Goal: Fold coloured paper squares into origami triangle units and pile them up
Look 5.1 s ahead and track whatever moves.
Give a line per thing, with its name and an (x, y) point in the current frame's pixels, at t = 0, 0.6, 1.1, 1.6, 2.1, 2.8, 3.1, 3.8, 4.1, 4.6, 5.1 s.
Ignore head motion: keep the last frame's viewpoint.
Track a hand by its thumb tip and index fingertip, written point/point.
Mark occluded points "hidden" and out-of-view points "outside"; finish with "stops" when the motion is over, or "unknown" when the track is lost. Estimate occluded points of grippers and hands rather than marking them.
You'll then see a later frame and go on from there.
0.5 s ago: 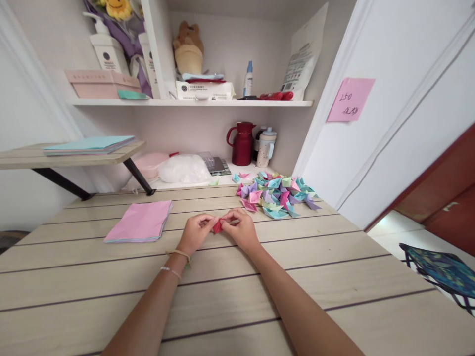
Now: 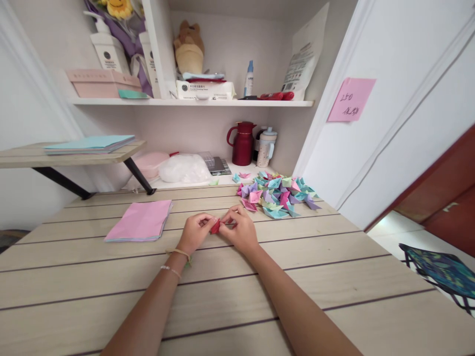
red origami paper: (215, 227) (221, 215) (211, 218) (211, 211) (245, 191) (236, 197) stops
pink origami paper: (141, 220) (141, 220) (141, 220) (141, 220) (141, 220) (141, 220) (137, 221) (227, 191) (217, 209) (217, 206) (217, 204)
left hand: (218, 220)/(218, 223) (215, 216)/(215, 209) (215, 220)/(213, 216) (212, 215)/(209, 210) (207, 211)/(204, 206) (216, 223)/(216, 221) (216, 223)/(218, 221) (212, 215)/(213, 213) (210, 221)/(206, 202) (207, 214)/(204, 210) (209, 214)/(210, 210)
right hand: (223, 225)/(222, 224) (227, 217)/(226, 219) (219, 224)/(218, 217) (218, 223)/(220, 216) (253, 204)/(257, 195) (200, 221)/(194, 215) (153, 241)/(151, 240) (237, 206)/(240, 201) (234, 223)/(227, 216) (231, 214)/(230, 219) (226, 223)/(220, 210)

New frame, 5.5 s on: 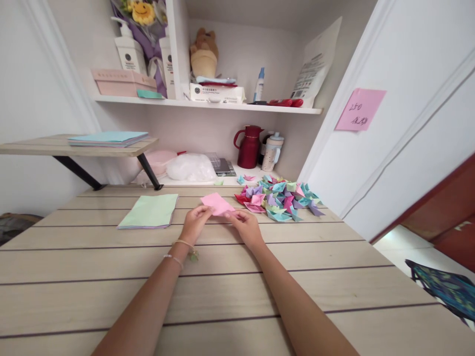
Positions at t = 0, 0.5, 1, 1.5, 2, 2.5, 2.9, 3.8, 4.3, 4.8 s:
pink origami paper: (217, 205) (220, 201) (224, 210) (222, 209) (221, 210) (224, 215) (224, 215) (225, 216) (222, 227) (217, 230)
right hand: (229, 216)/(227, 218) (228, 217)/(228, 216) (227, 223)/(228, 205) (233, 211)/(234, 207) (230, 214)/(227, 216) (230, 216)/(231, 221) (230, 216)/(227, 214) (229, 220)/(227, 214) (231, 223)/(224, 216) (223, 235)/(218, 225)

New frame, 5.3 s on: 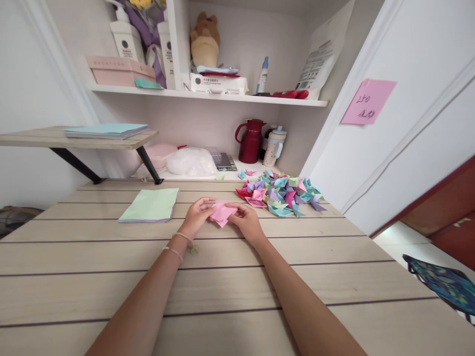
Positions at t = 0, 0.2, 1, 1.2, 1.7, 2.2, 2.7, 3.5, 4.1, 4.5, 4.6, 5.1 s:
left hand: (217, 210)/(216, 202) (216, 209)/(217, 208) (218, 207)/(218, 209) (218, 207)/(216, 204) (225, 219)/(221, 204) (221, 208)/(221, 207) (220, 208)/(221, 207) (222, 209)/(220, 212) (222, 209)/(222, 210) (222, 210)/(223, 208) (222, 210)/(222, 207) (226, 216)/(225, 208)
right hand: (228, 217)/(226, 207) (229, 211)/(229, 213) (236, 205)/(237, 213) (235, 206)/(236, 206) (236, 208)/(232, 205) (230, 210)/(228, 210) (231, 208)/(227, 208) (228, 212)/(224, 213) (231, 212)/(226, 214) (228, 218)/(224, 212) (228, 217)/(224, 212) (237, 215)/(226, 208)

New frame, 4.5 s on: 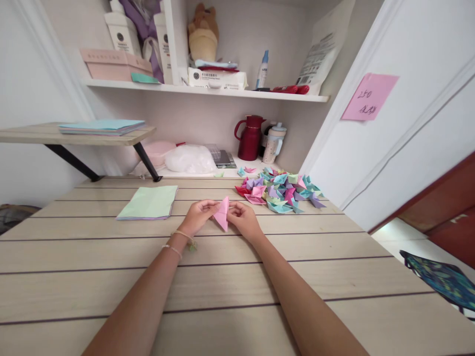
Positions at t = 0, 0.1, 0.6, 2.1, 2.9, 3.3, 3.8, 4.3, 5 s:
right hand: (227, 215)/(223, 209) (227, 214)/(223, 209) (236, 212)/(224, 205) (228, 208)/(227, 205) (225, 214)/(225, 205) (226, 211)/(225, 204) (228, 210)/(225, 203) (225, 213)/(223, 205) (229, 208)/(225, 214)

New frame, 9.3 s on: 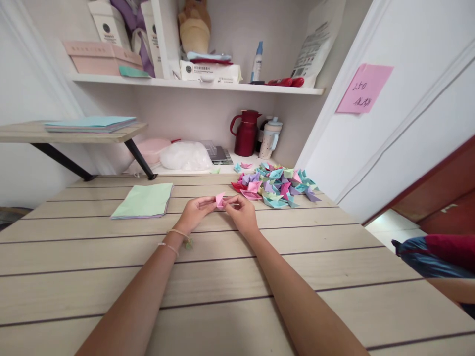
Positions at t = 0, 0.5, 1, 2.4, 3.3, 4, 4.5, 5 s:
pink origami paper: (219, 201) (217, 205) (213, 202) (214, 202) (243, 187) (252, 196) stops
light green origami paper: (144, 200) (144, 200) (144, 200) (144, 200) (144, 200) (144, 200) (140, 201) (171, 182)
left hand: (217, 206)/(217, 198) (220, 209)/(221, 202) (213, 201)/(211, 202) (207, 197)/(207, 198) (200, 192)/(205, 191) (208, 198)/(211, 199) (215, 208)/(218, 206) unknown
right hand: (225, 204)/(225, 205) (221, 208)/(221, 205) (217, 209)/(224, 205) (220, 208)/(222, 199) (253, 191)/(250, 187) (242, 190)/(241, 180) (157, 219)/(149, 217) (199, 189)/(193, 185)

